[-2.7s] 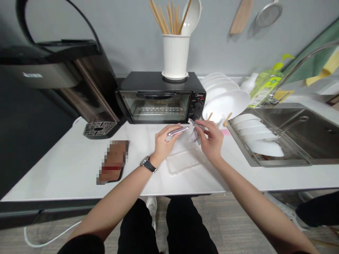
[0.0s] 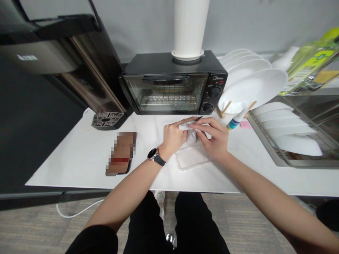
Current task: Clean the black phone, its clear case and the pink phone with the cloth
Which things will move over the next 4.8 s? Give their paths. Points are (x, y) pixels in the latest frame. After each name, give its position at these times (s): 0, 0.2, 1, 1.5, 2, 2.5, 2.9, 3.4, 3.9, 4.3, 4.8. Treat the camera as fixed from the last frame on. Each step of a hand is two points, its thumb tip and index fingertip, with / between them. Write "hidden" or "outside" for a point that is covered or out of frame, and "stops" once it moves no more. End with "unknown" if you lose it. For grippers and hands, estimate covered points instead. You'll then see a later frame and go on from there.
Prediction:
light grey cleaning cloth: (190, 133) (194, 128) (188, 133) (201, 124) (187, 132) (202, 126) (192, 128) (199, 125) (189, 127) (196, 126) (189, 126)
left hand: (186, 126)/(196, 118) (186, 126)/(194, 123) (185, 127)/(196, 118) (188, 126)/(198, 118) (187, 127)/(196, 118) (189, 126)/(199, 118) (186, 126)/(190, 125) (188, 125)/(193, 120) (185, 126)/(193, 122) (186, 125)/(190, 123) (186, 124)/(190, 122)
right hand: (196, 129)/(188, 127) (201, 124)/(194, 120) (195, 133)/(186, 131) (207, 117)/(203, 113) (195, 133)/(186, 130) (206, 118)/(200, 114) (200, 126)/(192, 123) (205, 120)/(198, 117) (199, 128)/(189, 125) (202, 123)/(194, 118) (200, 127)/(190, 123)

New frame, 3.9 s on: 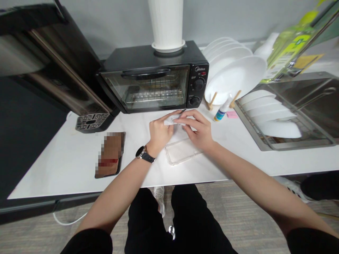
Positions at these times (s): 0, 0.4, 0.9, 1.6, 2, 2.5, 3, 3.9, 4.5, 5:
pink phone: (179, 116) (178, 117) (180, 115) (176, 115) (171, 111) (180, 118) (182, 117) (183, 114) (179, 116) (182, 115)
light grey cleaning cloth: (174, 122) (181, 120) (174, 120) (194, 120) (187, 119) (190, 118) (171, 128) (169, 127) (187, 112) (179, 118)
left hand: (172, 121)/(180, 116) (173, 120)/(177, 117) (173, 119)/(177, 117) (182, 122)/(173, 118) (172, 110)/(167, 107) (185, 122)/(181, 116) (183, 123)/(181, 127) (180, 123)/(185, 117) (182, 119)/(183, 114) (180, 120)/(181, 121)
right hand: (184, 122)/(174, 120) (187, 117)/(178, 112) (185, 120)/(174, 117) (193, 110)/(190, 107) (194, 102)/(189, 107) (192, 104)/(190, 104) (177, 125)/(168, 121) (174, 129)/(163, 127) (194, 110)/(184, 104) (187, 117)/(175, 112)

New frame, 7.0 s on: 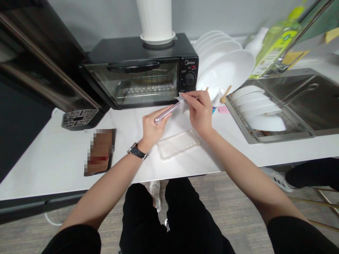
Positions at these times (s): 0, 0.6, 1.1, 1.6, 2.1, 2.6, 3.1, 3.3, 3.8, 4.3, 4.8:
light grey cleaning cloth: (183, 104) (163, 122) (181, 106) (166, 117) (176, 110) (176, 109) (170, 114) (161, 122) (183, 103) (162, 121) (183, 105)
left hand: (173, 114)/(173, 107) (169, 119)/(168, 125) (172, 114)/(172, 108) (171, 117)/(169, 122) (172, 115)/(172, 114) (172, 115)/(170, 113) (170, 116)/(169, 119) (169, 119)/(164, 127) (173, 114)/(172, 107) (170, 118)/(166, 125) (169, 112)/(165, 105)
right hand: (190, 100)/(179, 95) (168, 120)/(155, 117) (188, 103)/(176, 98) (175, 114)/(162, 110) (182, 108)/(171, 101) (184, 107)/(171, 100) (177, 112)/(165, 105) (165, 122)/(153, 118) (190, 101)/(179, 94) (169, 119)/(156, 113) (179, 107)/(175, 100)

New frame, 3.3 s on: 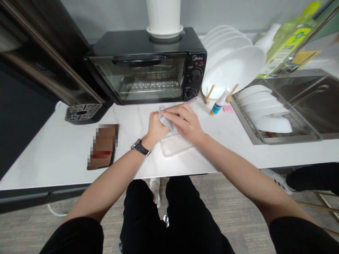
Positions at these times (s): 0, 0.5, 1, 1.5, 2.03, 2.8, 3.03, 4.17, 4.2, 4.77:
pink phone: (179, 108) (174, 108) (180, 107) (169, 106) (164, 116) (171, 116) (170, 117) (165, 112) (165, 112) (176, 124)
light grey cleaning cloth: (165, 119) (189, 100) (166, 117) (189, 102) (189, 105) (188, 96) (188, 97) (163, 122) (164, 122) (181, 101)
left hand: (173, 116)/(168, 124) (177, 111)/(176, 104) (174, 115)/(169, 122) (173, 109)/(170, 102) (156, 93)/(176, 114) (165, 96)/(181, 103) (164, 94)/(181, 105) unknown
right hand: (170, 119)/(157, 114) (196, 98)/(184, 91) (173, 116)/(161, 109) (184, 104)/(180, 97) (183, 107)/(178, 102) (193, 93)/(187, 88) (193, 93)/(188, 89) (163, 128)/(159, 129) (164, 129)/(160, 130) (180, 104)/(174, 102)

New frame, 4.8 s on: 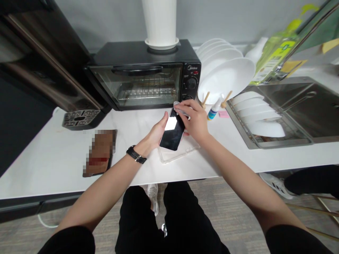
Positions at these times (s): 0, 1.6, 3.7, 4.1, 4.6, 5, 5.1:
pink phone: (173, 129) (160, 116) (172, 125) (157, 115) (172, 128) (168, 123) (165, 119)
light grey cleaning cloth: (178, 108) (160, 128) (166, 113) (163, 124) (177, 105) (162, 122) (162, 126)
left hand: (168, 112)/(183, 114) (149, 105)/(166, 104) (164, 109)/(178, 106) (147, 104)/(163, 100) (168, 109)/(180, 108) (161, 108)/(176, 108) (154, 106)/(171, 106)
right hand: (177, 111)/(171, 109) (163, 135)/(155, 141) (169, 120)/(159, 118) (166, 129)/(159, 133) (179, 111)/(169, 109) (165, 127)/(157, 130) (164, 132)/(157, 137)

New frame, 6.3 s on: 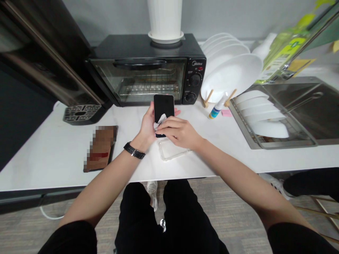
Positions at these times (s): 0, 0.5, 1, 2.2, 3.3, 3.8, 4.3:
pink phone: (164, 115) (168, 120) (172, 125) hidden (172, 125) (161, 115) (173, 128)
light grey cleaning cloth: (160, 123) (180, 105) (170, 112) (162, 119) (167, 113) (170, 114) (171, 109)
left hand: (154, 100)/(171, 100) (161, 101)/(173, 102) (168, 108)/(177, 107) unknown
right hand: (163, 131)/(154, 136) (182, 113)/(171, 112) (169, 122)/(160, 121) (164, 128)/(156, 129) (168, 123)/(159, 124) (173, 121)/(165, 123) (172, 118)/(163, 117)

